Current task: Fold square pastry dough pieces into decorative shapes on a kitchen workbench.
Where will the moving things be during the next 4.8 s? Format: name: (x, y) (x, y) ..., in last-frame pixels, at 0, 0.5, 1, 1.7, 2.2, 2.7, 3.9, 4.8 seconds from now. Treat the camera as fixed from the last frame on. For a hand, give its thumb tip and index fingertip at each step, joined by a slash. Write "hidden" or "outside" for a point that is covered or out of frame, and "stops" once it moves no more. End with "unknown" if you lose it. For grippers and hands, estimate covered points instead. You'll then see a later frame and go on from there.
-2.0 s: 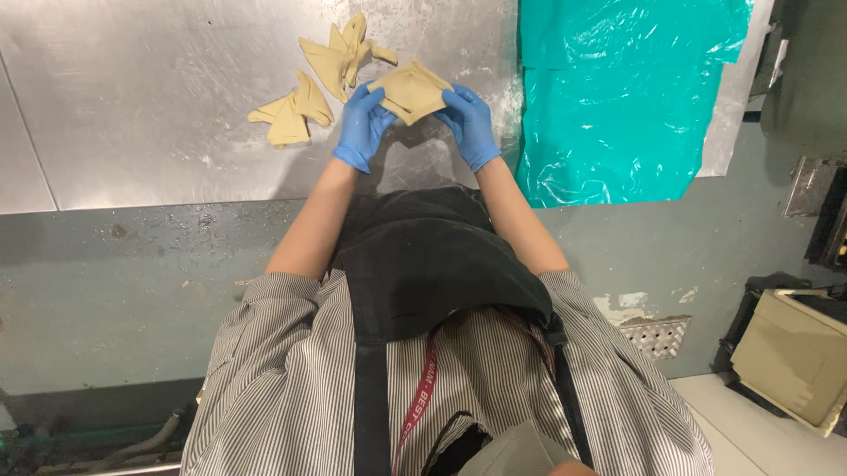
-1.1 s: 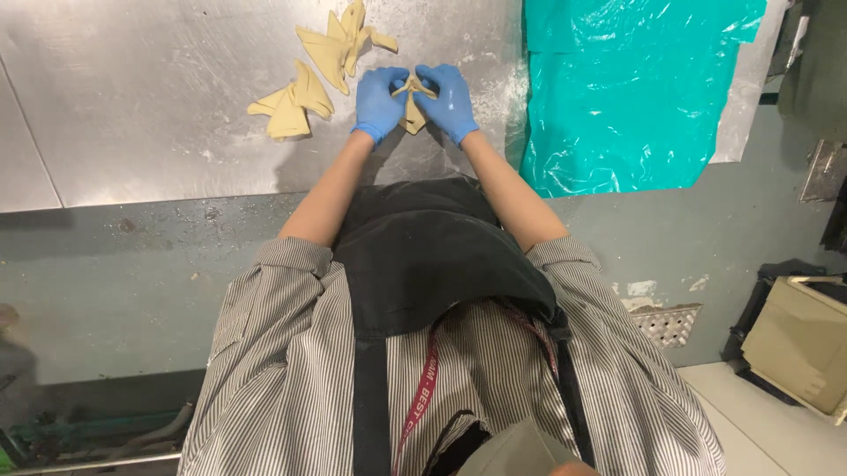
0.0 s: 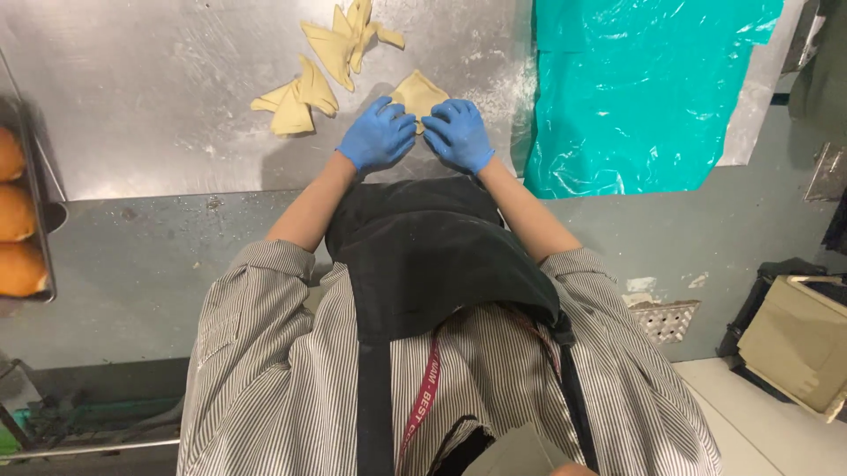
left hand: (412, 144)/(415, 128) (404, 95)/(406, 89) (408, 115)/(408, 107) (413, 93)/(413, 80) (411, 121)/(410, 116) (420, 137)/(413, 125) (421, 135)/(417, 122) (416, 109)/(410, 84)
right hand: (425, 136)/(422, 120) (421, 98)/(422, 89) (426, 112)/(422, 101) (431, 74)/(431, 66) (434, 120)/(427, 110) (423, 132)/(423, 123) (418, 83)/(418, 67) (429, 104)/(439, 97)

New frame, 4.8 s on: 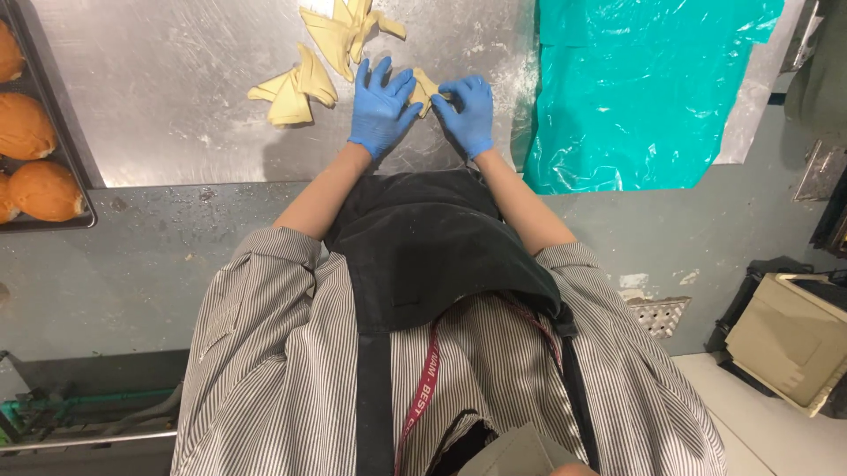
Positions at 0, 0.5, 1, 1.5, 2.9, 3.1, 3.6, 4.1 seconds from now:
pale yellow pastry dough piece: (422, 91) (422, 86) (422, 90) (420, 86) (444, 98) (452, 94) outside outside
left hand: (418, 103)/(413, 78) (423, 110)/(411, 80) (411, 106)/(408, 94) (408, 134)/(415, 114) (428, 91)/(424, 73) (452, 88)/(448, 57) (506, 50)/(495, 48) (502, 58)/(487, 47)
right hand: (431, 99)/(441, 92) (425, 101)/(437, 81) (433, 99)/(445, 91) (431, 132)/(426, 110) (429, 109)/(435, 71) (447, 93)/(444, 78) outside outside

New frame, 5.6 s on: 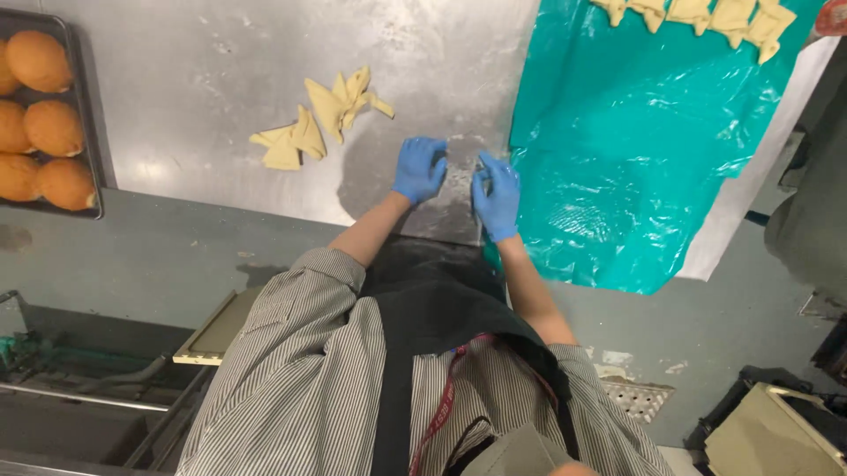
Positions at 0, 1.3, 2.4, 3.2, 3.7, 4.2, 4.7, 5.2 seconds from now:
pale yellow pastry dough piece: (324, 106) (382, 123) (398, 147) (406, 164) (413, 159) (411, 159) stops
left hand: (442, 160)/(441, 147) (347, 177)/(337, 148) (364, 164)/(366, 158) (385, 157)/(388, 148) (399, 148)/(400, 134) (390, 149)/(389, 140) (383, 210)/(382, 197) (389, 195)/(385, 186)
right hand: (474, 177)/(480, 157) (352, 170)/(363, 149) (384, 170)/(401, 147) (398, 174)/(405, 155) (405, 154)/(414, 142) (412, 162)/(417, 145) (409, 180)/(415, 179) (396, 195)/(398, 188)

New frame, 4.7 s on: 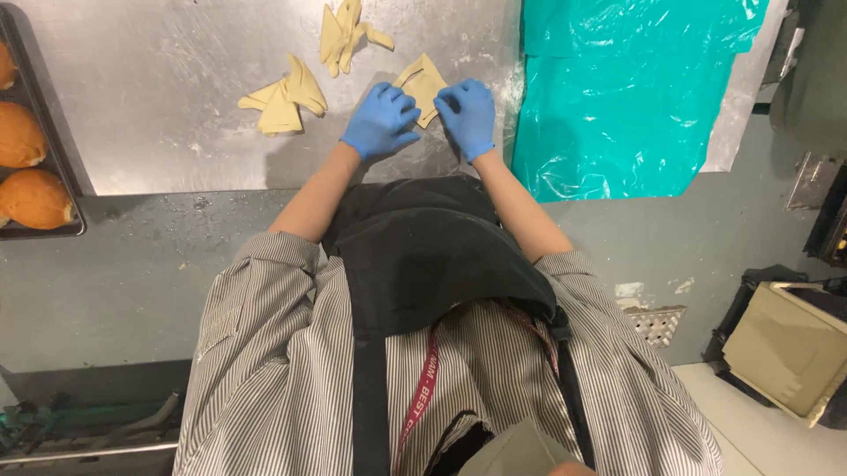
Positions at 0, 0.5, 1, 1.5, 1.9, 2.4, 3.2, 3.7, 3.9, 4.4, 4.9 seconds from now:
left hand: (418, 137)/(414, 122) (421, 118)/(416, 107) (413, 81)/(411, 79) (410, 78)/(407, 52) (412, 108)/(417, 97) (421, 127)/(418, 109) (429, 94)/(423, 89) (413, 128)/(423, 108) (408, 135)/(421, 111) (411, 130)/(413, 105) (419, 113)/(421, 72)
right hand: (436, 102)/(443, 98) (427, 119)/(429, 109) (424, 76)/(434, 69) (421, 67)/(426, 60) (429, 112)/(429, 102) (430, 116)/(430, 106) (436, 90)/(440, 81) (433, 97)/(440, 88) (424, 82)/(433, 72) (430, 122)/(430, 105) (422, 115)/(425, 82)

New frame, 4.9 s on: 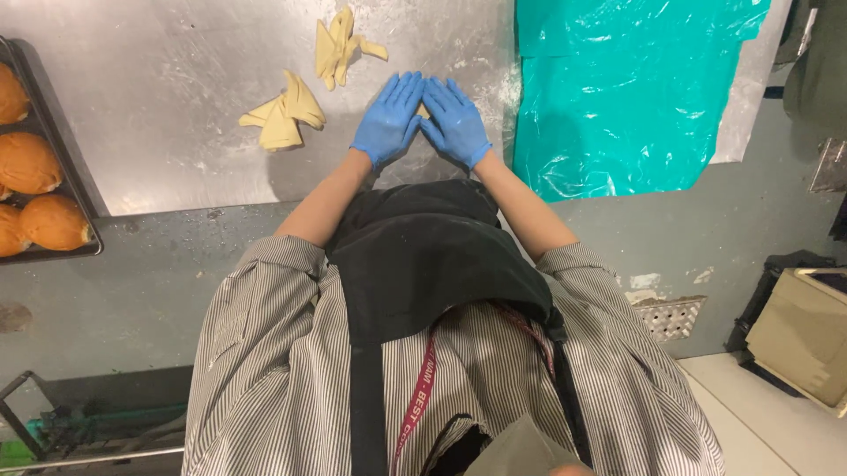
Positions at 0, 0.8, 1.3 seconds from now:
left hand: (419, 118)/(419, 77) (415, 104)/(406, 84) (437, 101)/(429, 84)
right hand: (422, 119)/(424, 87) (446, 103)/(452, 81) (435, 113)/(430, 93)

